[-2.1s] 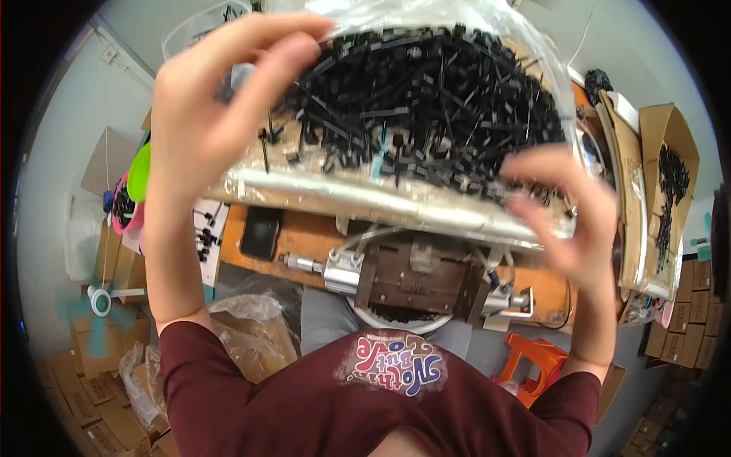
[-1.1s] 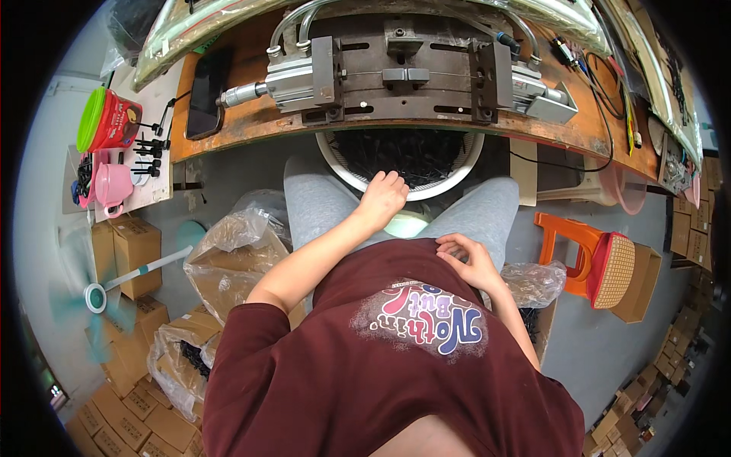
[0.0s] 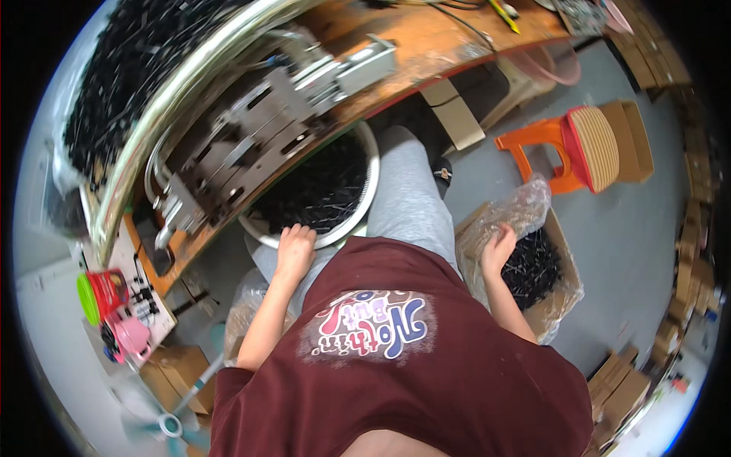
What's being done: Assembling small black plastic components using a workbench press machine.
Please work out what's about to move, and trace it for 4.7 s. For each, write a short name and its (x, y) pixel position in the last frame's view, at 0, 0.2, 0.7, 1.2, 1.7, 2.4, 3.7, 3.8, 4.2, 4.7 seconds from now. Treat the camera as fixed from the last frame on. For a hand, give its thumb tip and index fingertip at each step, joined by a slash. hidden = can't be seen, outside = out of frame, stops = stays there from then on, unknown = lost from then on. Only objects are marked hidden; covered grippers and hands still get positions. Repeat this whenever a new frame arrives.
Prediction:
left hand: (310, 249)/(311, 242) (306, 249)/(308, 243) (305, 250)/(307, 242) (305, 250)/(307, 242) (305, 252)/(306, 243) (310, 250)/(310, 248) (167, 191)/(158, 187) (130, 159)/(117, 149) (160, 98)/(152, 85) (100, 121)/(95, 112)
right hand: (489, 239)/(498, 226) (462, 260)/(475, 240) (449, 256)/(462, 240) (442, 259)/(450, 251) (443, 254)/(443, 253) (444, 250)/(444, 251) (235, 63)/(213, 56) (205, 50)/(190, 45) (198, 57)/(190, 46) (172, 51)/(160, 47)

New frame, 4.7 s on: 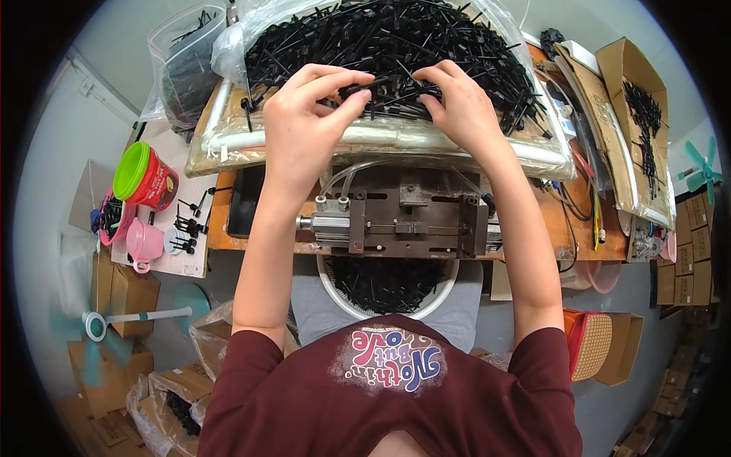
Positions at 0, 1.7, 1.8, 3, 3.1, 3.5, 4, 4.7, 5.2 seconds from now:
black plastic stem: (423, 86) (413, 230) (413, 227) hidden hidden hidden hidden hidden hidden
black plastic stem: hidden (365, 106) (365, 102) (399, 143) (418, 213) (415, 225) (413, 223) hidden hidden
bunch of black plastic stems: hidden hidden hidden hidden hidden (416, 95) (467, 66) (458, 103) (510, 184)
left hand: (369, 94)/(370, 80) (359, 103)/(373, 95) (359, 100)/(372, 94) (401, 174)/(407, 141) (416, 239)/(424, 211) (410, 271)/(415, 257) (407, 268)/(413, 254) (438, 141)/(434, 105) (407, 274)/(413, 252)
right hand: (426, 97)/(421, 82) (419, 270)/(417, 258) (418, 268)/(415, 257) (434, 108)/(428, 80) (429, 105)/(424, 78) (425, 106)/(422, 93) (449, 64)/(459, 44) (475, 89)/(462, 73) (496, 183)/(506, 163)

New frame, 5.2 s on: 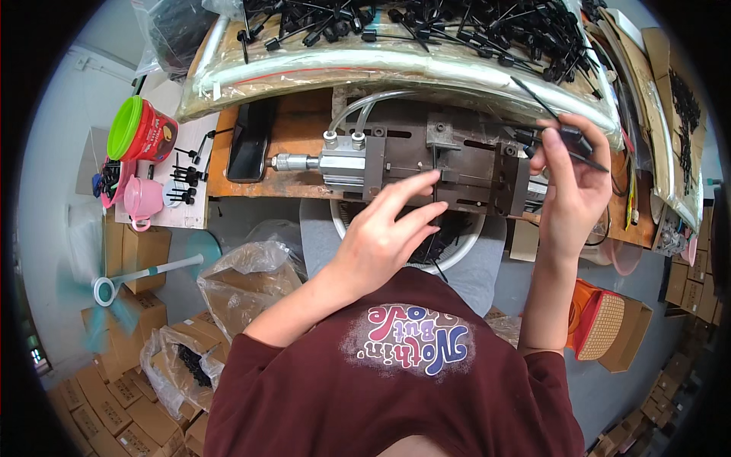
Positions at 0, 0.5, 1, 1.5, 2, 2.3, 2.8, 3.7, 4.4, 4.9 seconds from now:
bunch of black plastic stems: (565, 139) (516, 197) (457, 212) (492, 197) (482, 225) hidden hidden hidden hidden hidden
black plastic stem: hidden hidden hidden hidden (474, 215) (443, 189) (442, 170) hidden hidden hidden
black plastic stem: hidden hidden hidden hidden hidden (502, 213) (495, 239) (431, 184) (437, 170) hidden
left hand: (432, 228)/(441, 203) (431, 223)/(437, 206) (453, 235)/(457, 207) (440, 218)/(442, 198) (468, 234)/(470, 191) (438, 235)/(449, 213) (431, 222)/(438, 204) (425, 229)/(431, 210) (430, 224)/(434, 208) (436, 272)/(451, 240)
right hand: (548, 135)/(562, 113) (506, 196)/(520, 182) (475, 228)/(473, 214) (489, 202)/(495, 175) (467, 222)/(476, 192) (495, 215)/(516, 181) (490, 226)/(497, 231) (432, 250)/(433, 245) (420, 247)/(425, 243) (494, 223)/(484, 216)

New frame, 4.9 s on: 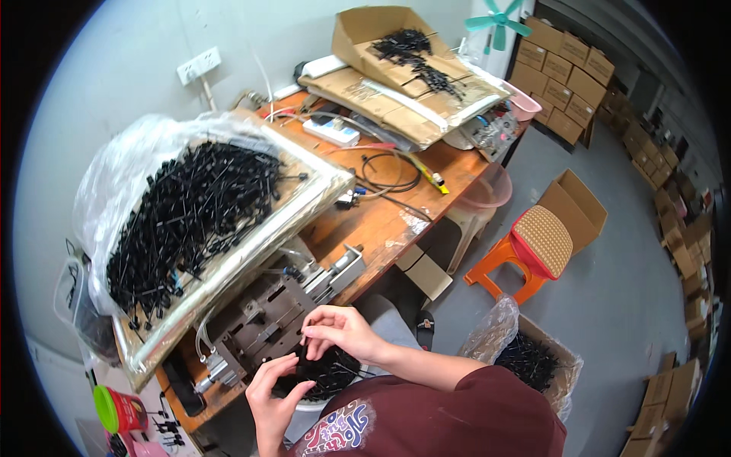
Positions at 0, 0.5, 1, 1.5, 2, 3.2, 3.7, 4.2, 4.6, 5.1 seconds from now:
black plastic stem: (303, 354) (299, 363) (308, 345) (288, 348) (282, 350) (273, 328) (278, 336) hidden hidden hidden
left hand: (312, 383)/(295, 362) (301, 385)/(294, 369) (323, 388)/(312, 371) (305, 388)/(294, 375) (301, 387)/(289, 374) (299, 356)/(289, 348) (243, 372)/(239, 381) (193, 373)/(174, 384) (188, 375)/(163, 386) (228, 385)/(202, 381)
right hand: (307, 330)/(303, 331) (294, 319)/(292, 330) (303, 305)/(296, 320) (282, 313)/(278, 328) (277, 316)/(274, 328) (312, 341)/(306, 334) (315, 346)/(307, 341) (273, 319)/(265, 316) (244, 221)/(233, 219) (236, 241)/(215, 234)

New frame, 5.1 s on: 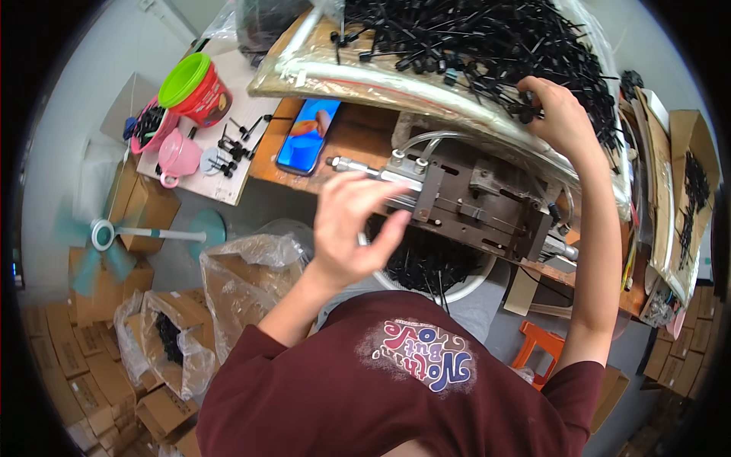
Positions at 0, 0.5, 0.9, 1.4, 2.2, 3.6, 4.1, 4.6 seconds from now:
bunch of black plastic stems: (525, 105) (527, 96) (545, 113) (527, 242) (497, 271) hidden hidden hidden
black plastic stem: hidden hidden hidden hidden (494, 258) (472, 213) hidden hidden
black plastic stem: hidden hidden hidden hidden hidden (516, 266) (503, 252) (472, 209)
left hand: (399, 211)/(393, 184) (439, 244)/(450, 222) (471, 180)/(468, 130) (462, 258)/(474, 242) (477, 275)/(491, 250) (454, 258)/(462, 245) (472, 234)/(478, 218) (453, 75)/(465, 67)
right hand: (534, 121)/(524, 91) (538, 105)/(529, 83) (549, 121)/(540, 93) (529, 228)/(530, 201) (494, 268)/(502, 247) (488, 263)/(526, 237) (485, 267)/(500, 258) (456, 252)/(465, 244)

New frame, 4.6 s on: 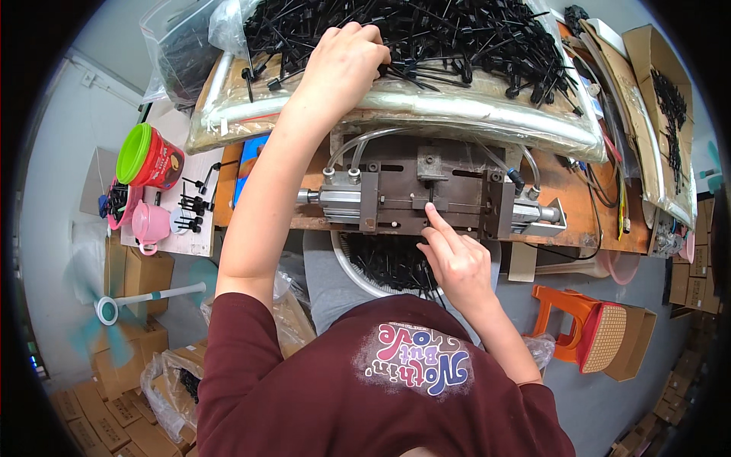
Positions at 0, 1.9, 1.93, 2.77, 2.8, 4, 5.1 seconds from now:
black plastic stem: (386, 70) (432, 199) (432, 197) hidden hidden hidden hidden
bunch of black plastic stems: hidden (488, 65) (496, 65) (516, 196) (521, 198) (487, 260) (488, 250)
left hand: (372, 70)/(381, 57) (431, 251)/(430, 237) (432, 250)/(430, 236) (419, 270)/(428, 245) (418, 266)/(426, 245) (426, 252)/(429, 236) (426, 253)/(429, 237)
right hand: (426, 248)/(432, 238) (463, 70)/(470, 59) (469, 69)/(474, 61) (504, 199)/(500, 190) (505, 200)/(505, 190) (473, 245)/(474, 227) (481, 241)/(479, 221)

